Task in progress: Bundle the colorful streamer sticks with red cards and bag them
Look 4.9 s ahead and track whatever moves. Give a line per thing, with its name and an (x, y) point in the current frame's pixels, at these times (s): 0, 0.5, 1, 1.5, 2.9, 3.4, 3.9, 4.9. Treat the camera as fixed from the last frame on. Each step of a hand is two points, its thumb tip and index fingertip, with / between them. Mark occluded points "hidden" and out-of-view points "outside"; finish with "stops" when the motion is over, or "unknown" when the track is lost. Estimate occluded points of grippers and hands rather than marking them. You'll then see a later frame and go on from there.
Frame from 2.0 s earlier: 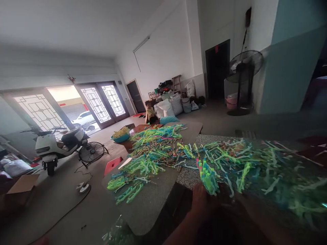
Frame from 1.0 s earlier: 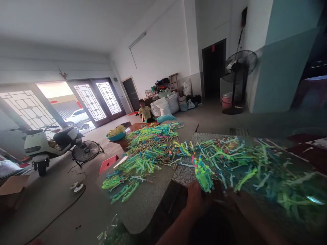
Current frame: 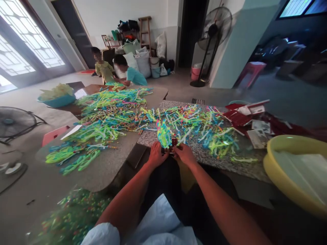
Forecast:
neon green streamer stick: (184, 137) (185, 142) (174, 143) (176, 142) hidden hidden (173, 145) (175, 145)
right hand: (173, 147)/(175, 150) (174, 150)/(171, 148) (172, 150)/(172, 149) (172, 150)/(173, 145) (169, 149)/(169, 141) unknown

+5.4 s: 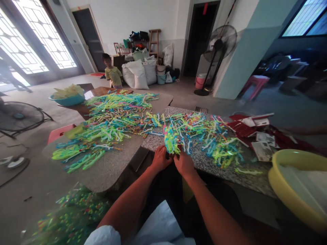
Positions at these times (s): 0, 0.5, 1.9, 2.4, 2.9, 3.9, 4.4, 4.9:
right hand: (176, 155)/(176, 152) (175, 153)/(176, 155) (165, 150)/(163, 144) (174, 154)/(175, 152) (175, 154)/(175, 152) (185, 149)/(183, 152) (192, 146)/(191, 144) (180, 141)/(180, 142)

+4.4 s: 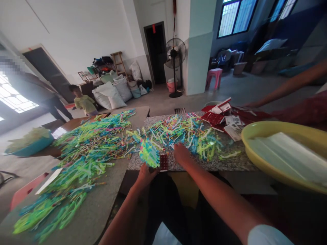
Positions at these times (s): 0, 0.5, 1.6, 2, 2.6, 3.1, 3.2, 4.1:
right hand: (178, 151)/(176, 149) (165, 150)/(167, 151) (163, 156)/(164, 156) (171, 148)/(171, 151) (189, 133)/(191, 136) (190, 139)/(187, 139) (191, 140)/(187, 141) (195, 141)/(194, 139)

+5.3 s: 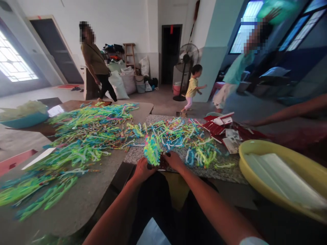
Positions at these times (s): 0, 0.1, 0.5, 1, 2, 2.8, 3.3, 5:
neon green streamer stick: hidden hidden (198, 145) (182, 157) (171, 150) (166, 148) stops
right hand: (164, 155)/(166, 158) (167, 154)/(169, 157) (197, 148)/(199, 148) (188, 155)/(187, 154) (168, 155)/(170, 160) (161, 156)/(163, 156) (161, 157)/(162, 157) (164, 157)/(163, 156)

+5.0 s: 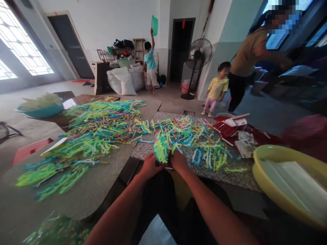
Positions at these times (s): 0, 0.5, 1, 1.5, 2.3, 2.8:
neon green streamer stick: hidden hidden hidden (203, 139) (183, 144) (175, 146)
right hand: (171, 155)/(170, 153) (170, 153)/(170, 152) (169, 154)/(169, 156) (200, 143)/(203, 148) (176, 153)/(176, 157) (171, 155)/(172, 154)

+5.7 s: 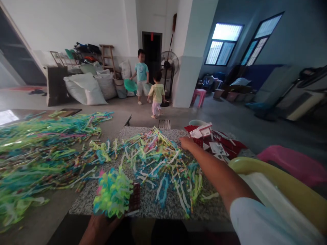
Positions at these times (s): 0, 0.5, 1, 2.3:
bundle of colorful streamer sticks on a red card: (114, 193) (119, 191) (123, 186) (125, 184)
pink streamer stick: hidden hidden (177, 133) (139, 180)
left hand: (120, 215)/(117, 207) (123, 213)/(120, 206) (125, 211)/(122, 205) (125, 210)/(123, 202)
right hand: (183, 147)/(181, 143) (180, 147)/(181, 146) (178, 146)/(177, 149) (136, 195)/(136, 189)

